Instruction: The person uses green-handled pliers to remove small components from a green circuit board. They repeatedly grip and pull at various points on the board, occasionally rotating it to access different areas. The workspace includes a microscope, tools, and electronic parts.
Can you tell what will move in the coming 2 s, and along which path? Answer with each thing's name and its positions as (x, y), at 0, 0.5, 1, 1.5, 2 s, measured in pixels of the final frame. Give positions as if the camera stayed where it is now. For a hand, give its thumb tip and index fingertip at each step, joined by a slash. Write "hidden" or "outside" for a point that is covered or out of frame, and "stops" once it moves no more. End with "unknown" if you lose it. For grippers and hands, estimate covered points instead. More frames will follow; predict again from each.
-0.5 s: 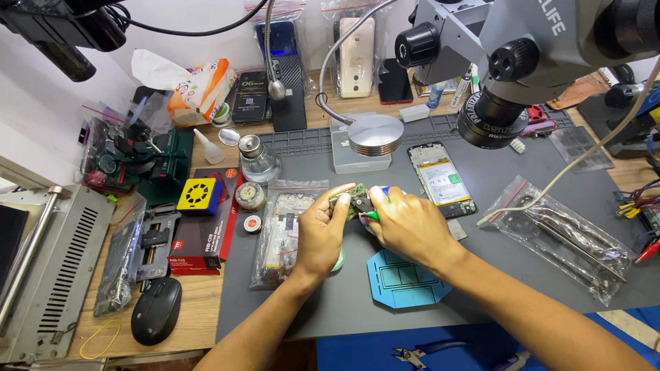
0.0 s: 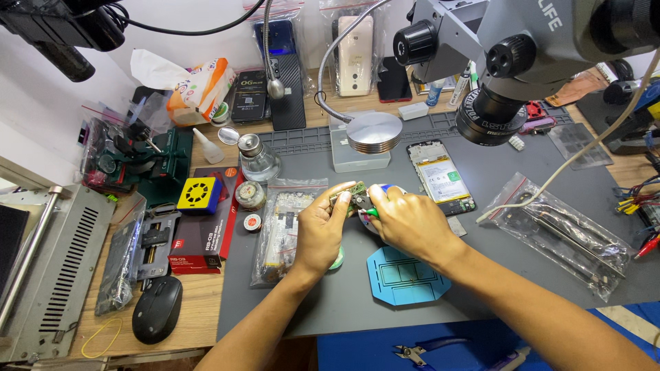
green circuit board: (352, 197) (357, 196) (356, 194) (365, 198) (367, 201)
green-handled pliers: (373, 209) (388, 206) (402, 208) (399, 208) (397, 211)
left hand: (348, 192)/(356, 178) (354, 200)/(357, 175) (353, 203)/(353, 180) (366, 206)/(366, 187) (373, 215)/(374, 191)
right hand: (370, 214)/(381, 202) (379, 215)/(396, 194) (399, 230)/(404, 192) (393, 218)/(396, 189) (395, 214)/(399, 189)

